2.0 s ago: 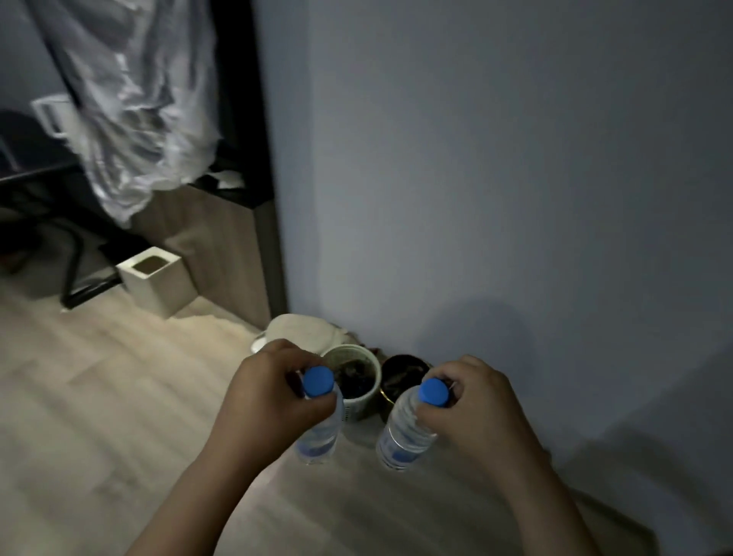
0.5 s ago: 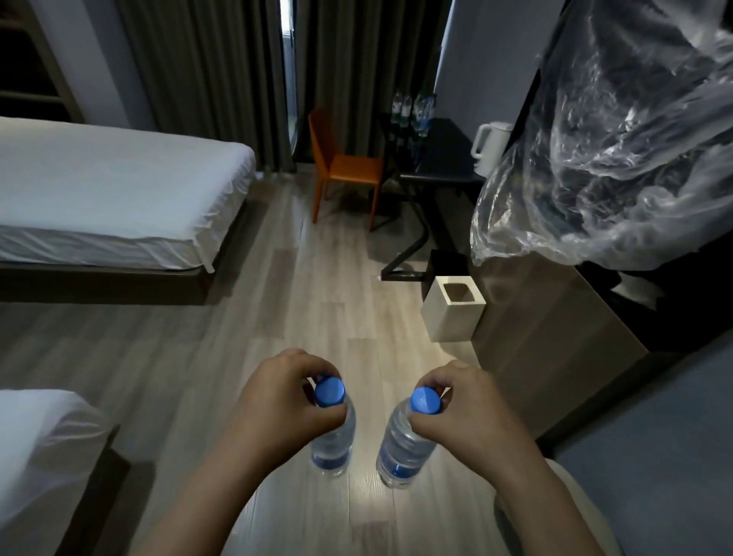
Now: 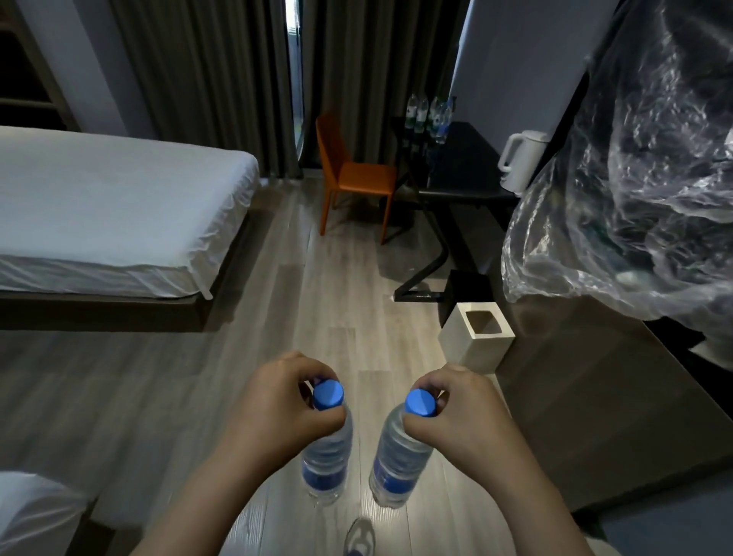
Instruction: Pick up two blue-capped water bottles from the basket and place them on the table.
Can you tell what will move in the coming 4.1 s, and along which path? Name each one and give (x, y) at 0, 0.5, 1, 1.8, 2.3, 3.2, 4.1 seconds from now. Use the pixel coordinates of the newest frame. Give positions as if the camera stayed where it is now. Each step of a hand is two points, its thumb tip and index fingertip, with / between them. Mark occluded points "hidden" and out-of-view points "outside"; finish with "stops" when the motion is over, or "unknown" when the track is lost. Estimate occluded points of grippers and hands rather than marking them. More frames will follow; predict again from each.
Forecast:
blue-capped water bottle: (328, 447) (348, 276) (340, 205) (357, 139) (360, 130) (384, 105) (401, 98)
blue-capped water bottle: (402, 452) (396, 277) (377, 209) (381, 143) (383, 133) (399, 107) (412, 101)
left hand: (342, 411)/(342, 391) (356, 251)/(353, 239) (347, 176)/(345, 168) (362, 117)/(361, 111) (366, 106)/(365, 103) (387, 89)/(388, 84) (405, 83)/(406, 80)
right hand: (408, 417)/(408, 402) (402, 252)/(402, 244) (379, 181)/(382, 179) (383, 123)/(384, 120) (382, 111)/(384, 108) (399, 92)/(401, 90) (413, 89)/(416, 87)

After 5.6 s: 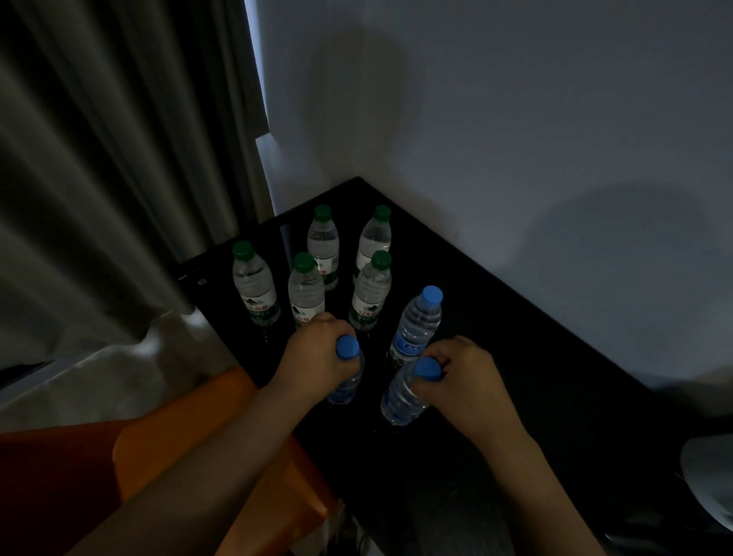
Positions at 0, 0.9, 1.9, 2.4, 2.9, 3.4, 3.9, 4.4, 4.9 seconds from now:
left hand: (355, 358)/(353, 343) (353, 356)/(351, 338) (347, 378)/(338, 350) (376, 532)/(392, 476) outside unknown
right hand: (416, 381)/(419, 370) (411, 363)/(416, 349) (443, 426)/(444, 403) outside outside unknown

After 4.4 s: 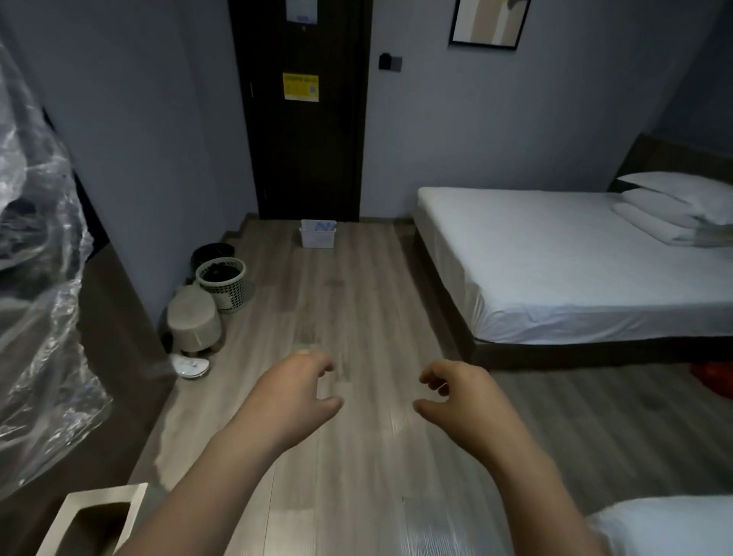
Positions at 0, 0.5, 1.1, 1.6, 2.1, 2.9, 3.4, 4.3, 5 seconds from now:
left hand: (346, 386)/(340, 356) (362, 269)/(357, 255) (341, 208)/(337, 201) (325, 181)/(323, 177) (331, 157)/(328, 155) (316, 141)/(314, 140) (318, 139)/(316, 137) (316, 190)/(315, 190) (320, 221)/(319, 220)
right hand: (413, 399)/(416, 373) (398, 281)/(399, 269) (369, 217)/(371, 211) (347, 187)/(350, 185) (350, 161)/(352, 160) (331, 143)/(332, 142) (333, 141)/(333, 140) (328, 192)/(329, 192) (327, 223)/(328, 221)

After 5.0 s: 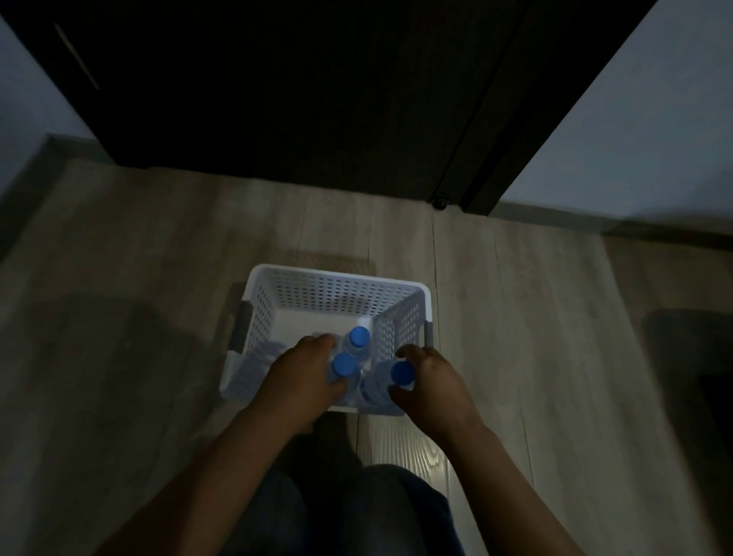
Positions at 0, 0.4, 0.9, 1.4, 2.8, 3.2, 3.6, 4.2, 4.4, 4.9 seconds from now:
blue-capped water bottle: (342, 376) (346, 376) (336, 367) (233, 349) hidden hidden hidden hidden hidden hidden
blue-capped water bottle: (386, 382) (386, 381) (395, 373) (638, 388) hidden hidden hidden hidden hidden hidden

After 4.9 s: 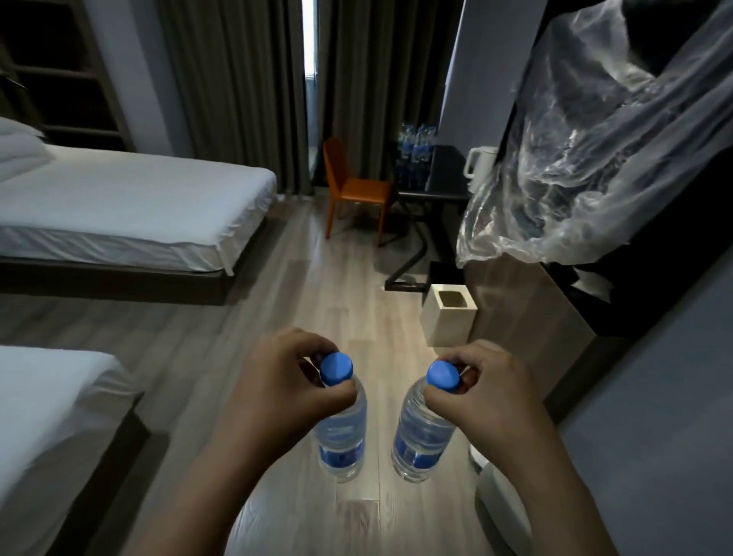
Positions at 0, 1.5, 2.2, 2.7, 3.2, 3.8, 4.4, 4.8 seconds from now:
blue-capped water bottle: (340, 422) (370, 176) (360, 141) (362, 132) (369, 122) (371, 113) (386, 109) (394, 118)
blue-capped water bottle: (425, 424) (399, 176) (381, 145) (380, 138) (387, 124) (382, 115) (400, 115) (406, 121)
left hand: (355, 389)/(348, 361) (372, 170)/(370, 164) (364, 137)/(363, 132) (365, 127)/(365, 124) (371, 117)/(371, 113) (375, 111)/(374, 108) (390, 109)/(389, 105) (399, 116)/(398, 115)
right hand: (425, 390)/(429, 365) (401, 168)/(401, 164) (385, 142)/(386, 137) (381, 131)/(383, 128) (387, 120)/(388, 117) (386, 113)/(388, 111) (402, 114)/(404, 112) (408, 120)/(410, 117)

